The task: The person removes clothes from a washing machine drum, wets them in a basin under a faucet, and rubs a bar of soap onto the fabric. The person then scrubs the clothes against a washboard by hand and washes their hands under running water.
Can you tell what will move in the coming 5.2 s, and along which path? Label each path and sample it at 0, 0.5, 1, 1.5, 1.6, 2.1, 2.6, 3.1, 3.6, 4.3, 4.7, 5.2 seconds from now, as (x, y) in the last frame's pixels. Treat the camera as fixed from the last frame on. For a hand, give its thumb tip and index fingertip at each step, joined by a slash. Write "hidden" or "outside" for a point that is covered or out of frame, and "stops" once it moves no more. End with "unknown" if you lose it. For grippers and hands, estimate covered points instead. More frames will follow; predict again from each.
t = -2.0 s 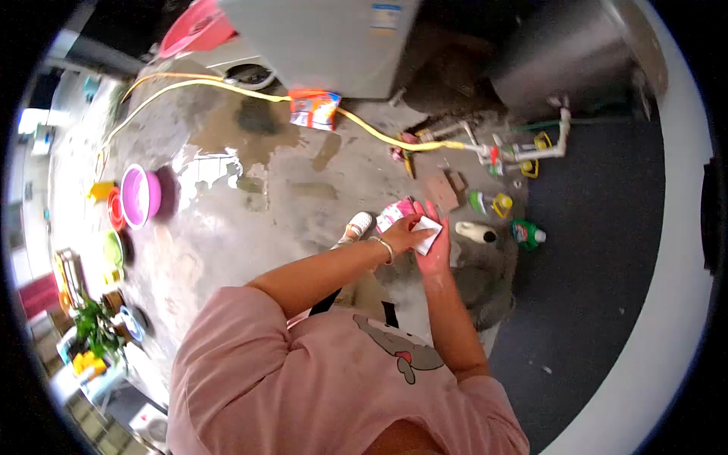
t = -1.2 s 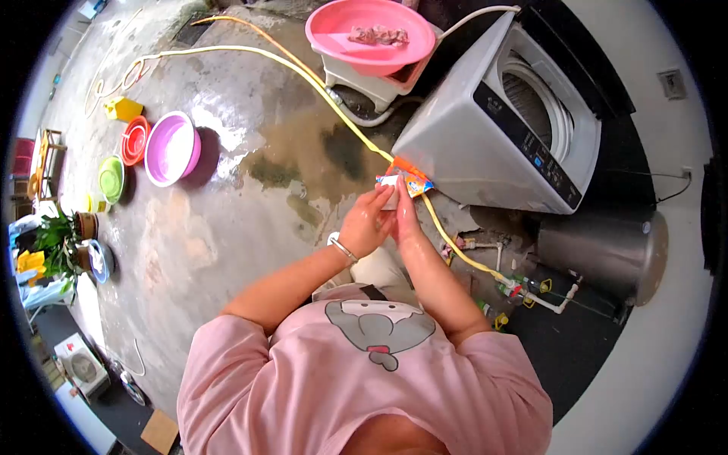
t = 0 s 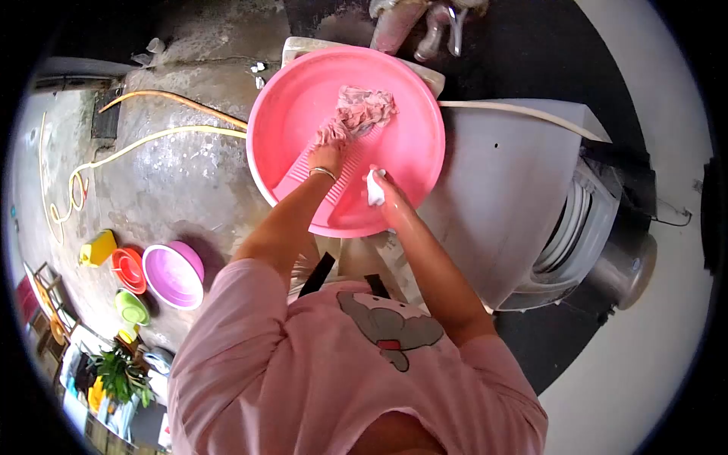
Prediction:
white soap bar: (374, 189) (352, 169) (325, 230) (414, 134) (414, 138) (333, 199) (417, 128) (334, 211) (404, 129) (371, 284) hidden hidden
pink garment with grey lining: (337, 130) (344, 142) (355, 165) (369, 153) (369, 153) (375, 158) (368, 189) (380, 140) (354, 157) (341, 145) (344, 189) (357, 138)
left hand: (340, 153)/(337, 144) (320, 167)/(325, 165) (369, 153)/(381, 138) (370, 145)/(403, 139) (366, 143)/(401, 137) (379, 154)/(412, 141) (420, 220)/(423, 169) (328, 137)/(394, 126) (334, 126)/(386, 119) (353, 140)/(370, 116) (383, 172)/(401, 129) (361, 136)/(336, 113)
right hand: (377, 173)/(371, 169) (349, 157)/(345, 152) (314, 246)/(313, 212) (395, 132)/(417, 124) (388, 138)/(410, 127) (335, 186)/(356, 162) (383, 137)/(408, 121) (327, 208)/(346, 181) (378, 136)/(397, 122) (344, 291)/(343, 279) (370, 108)/(393, 97) (347, 124)/(379, 122)

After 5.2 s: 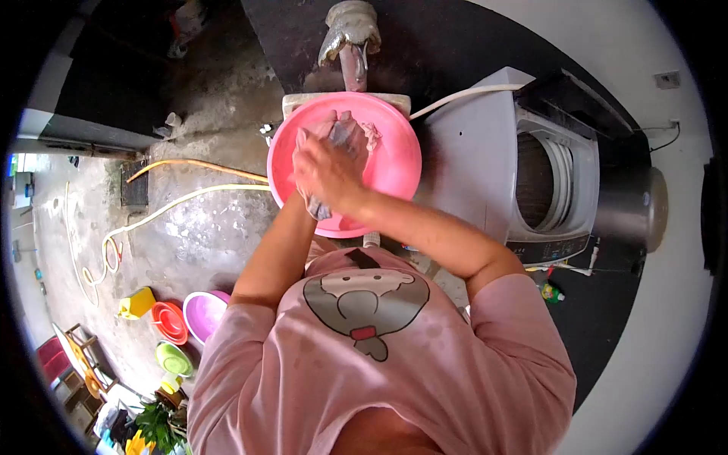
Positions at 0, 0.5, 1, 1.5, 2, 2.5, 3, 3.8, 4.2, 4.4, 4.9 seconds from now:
white soap bar: hidden hidden hidden (351, 136) (393, 118) hidden hidden hidden (353, 148) (348, 174) (311, 212)
pink garment with grey lining: (338, 142) (317, 172) (315, 176) (317, 164) (329, 155) (334, 168) (336, 125) (335, 130) (310, 153) (317, 157) (308, 167)
left hand: (337, 136)/(318, 125) (344, 143)/(337, 129) (332, 142)/(329, 122) (344, 146)/(346, 131) (359, 153)/(355, 122) (314, 134)/(353, 122) (337, 135)/(330, 111) (350, 144)/(331, 123) (292, 122)/(324, 119) (306, 122)/(321, 128) (300, 140)/(324, 127)
right hand: (321, 123)/(339, 119) (317, 127)/(324, 118) (317, 139)/(327, 131) (341, 139)/(336, 126) (374, 110)/(374, 109) (331, 111)/(340, 99) (319, 122)/(325, 111) (317, 121)/(325, 115) (325, 135)/(332, 128) (323, 156)/(321, 154) (298, 231)/(297, 217)

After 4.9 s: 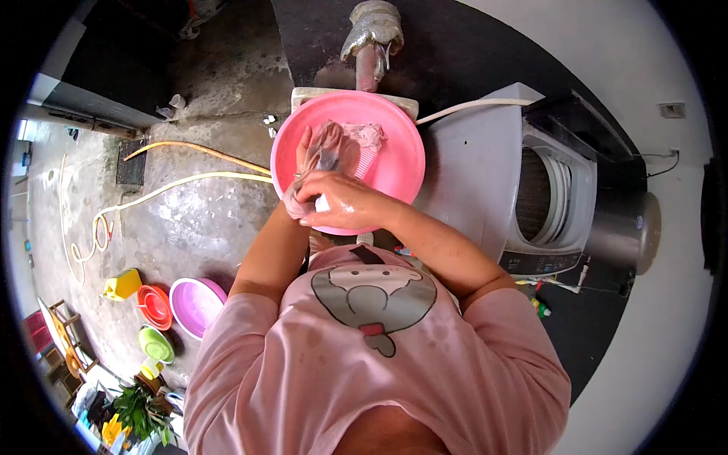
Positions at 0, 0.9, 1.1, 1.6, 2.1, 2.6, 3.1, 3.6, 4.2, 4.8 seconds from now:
white soap bar: (323, 204) hidden hidden (357, 126) (355, 139) (348, 143) (341, 147) (343, 156) (331, 140) hidden
pink garment with grey lining: (321, 159) (328, 131) (306, 161) (298, 133) (313, 122) (323, 147) (348, 136) (359, 143) (363, 124) (338, 161)
left hand: (313, 132)/(338, 121) (308, 126)/(329, 114) (300, 110)/(326, 99) (286, 87)/(332, 97) (282, 103)/(298, 104) (364, 144)/(368, 122) (353, 130)/(377, 118) (389, 163)/(390, 138) (356, 130)/(368, 117) (350, 122)/(361, 101)
right hand: (309, 222)/(308, 207) (293, 149)/(293, 134) (299, 106)/(308, 95) (342, 97)/(339, 100) (348, 110)/(348, 108) (315, 139)/(326, 124) (335, 135)/(358, 118) (350, 143)/(360, 122) (348, 117)/(367, 107) (339, 122)/(352, 108)

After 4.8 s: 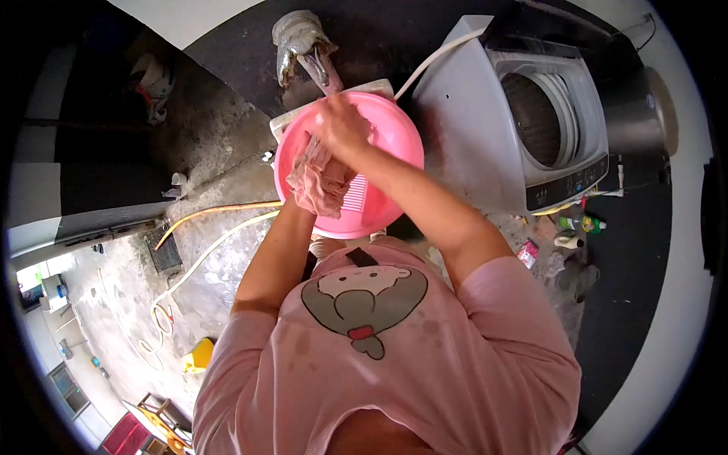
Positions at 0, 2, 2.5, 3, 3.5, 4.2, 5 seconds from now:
white soap bar: hidden hidden (370, 98) (324, 160) hidden hidden hidden
pink garment with grey lining: (321, 176) (337, 164) (338, 142) (295, 150) (323, 140) (327, 153) (325, 140)
left hand: (315, 137)/(313, 114) (324, 139)/(342, 120) (315, 113)/(339, 105) (286, 127)/(304, 126) (353, 132)/(347, 121) (307, 118)/(348, 109) (329, 121)/(349, 115)
right hand: (305, 142)/(311, 124) (310, 110)/(317, 101) (343, 99)/(349, 94) (312, 177)/(311, 166) (340, 138)/(342, 130) (373, 113)/(366, 113) (329, 138)/(336, 127)

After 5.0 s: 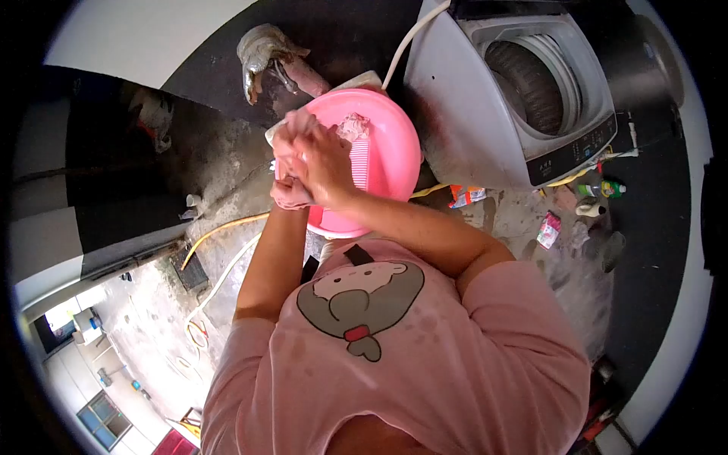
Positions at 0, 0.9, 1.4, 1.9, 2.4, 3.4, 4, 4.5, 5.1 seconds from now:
white soap bar: hidden hidden hidden hidden (372, 156) hidden (366, 142) (373, 142) (381, 142)
pink garment with grey lining: (296, 150) (332, 125) (328, 139) (345, 136) (336, 141) (323, 135) (325, 131) (345, 138) (335, 148)
left hand: (297, 130)/(314, 121) (301, 129)/(317, 114) (309, 135)/(325, 120) (304, 137)/(325, 120) (296, 120)/(317, 103) (308, 125)/(321, 111) (305, 131)/(288, 106) (318, 127)/(310, 115) (287, 121)/(304, 112)
right hand: (299, 147)/(304, 135) (292, 134)/(305, 125) (325, 110)/(332, 105) (305, 142)/(309, 129) (368, 111)/(353, 120) (324, 144)/(330, 129) (349, 114)/(338, 122) (329, 130)/(314, 131) (359, 118)/(341, 121)

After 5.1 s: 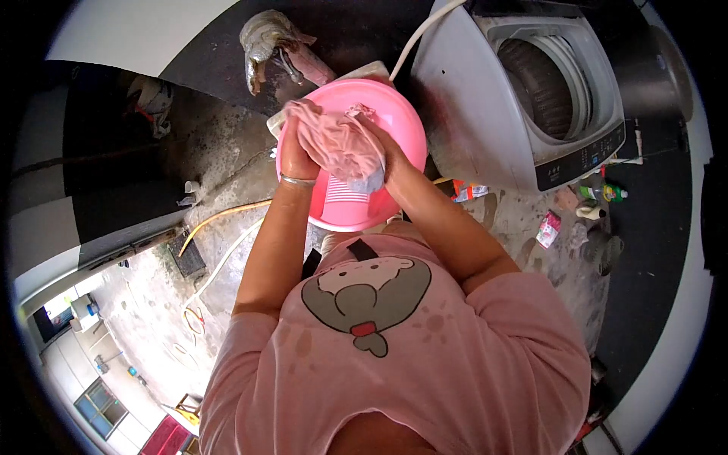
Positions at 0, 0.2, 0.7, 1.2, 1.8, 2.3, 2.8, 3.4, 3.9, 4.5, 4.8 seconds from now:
white soap bar: (388, 138) (391, 138) (368, 136) hidden hidden hidden (340, 93) (314, 177) (318, 167) (322, 158) hidden
pink garment with grey lining: (340, 143) (313, 124) (348, 112) (329, 142) (328, 160) (337, 162) (331, 149) (326, 131) (354, 142) (317, 118) (346, 149)
left hand: (291, 114)/(309, 105) (268, 106)/(288, 99) (289, 119)/(314, 116) (320, 131)/(339, 114) (316, 127)/(337, 114) (309, 127)/(337, 113) (307, 125)/(324, 109) (291, 135)/(311, 118) (339, 134)/(348, 122) (308, 125)/(321, 109) (329, 132)/(340, 117)
right hand: (367, 113)/(348, 115) (391, 110)/(379, 115) (349, 121)/(345, 108) (332, 116)/(345, 106) (334, 101)/(336, 99) (318, 103)/(323, 99) (324, 91)/(332, 94) (303, 158)/(302, 149) (351, 119)/(340, 121) (317, 149)/(326, 134) (324, 115)/(328, 109)

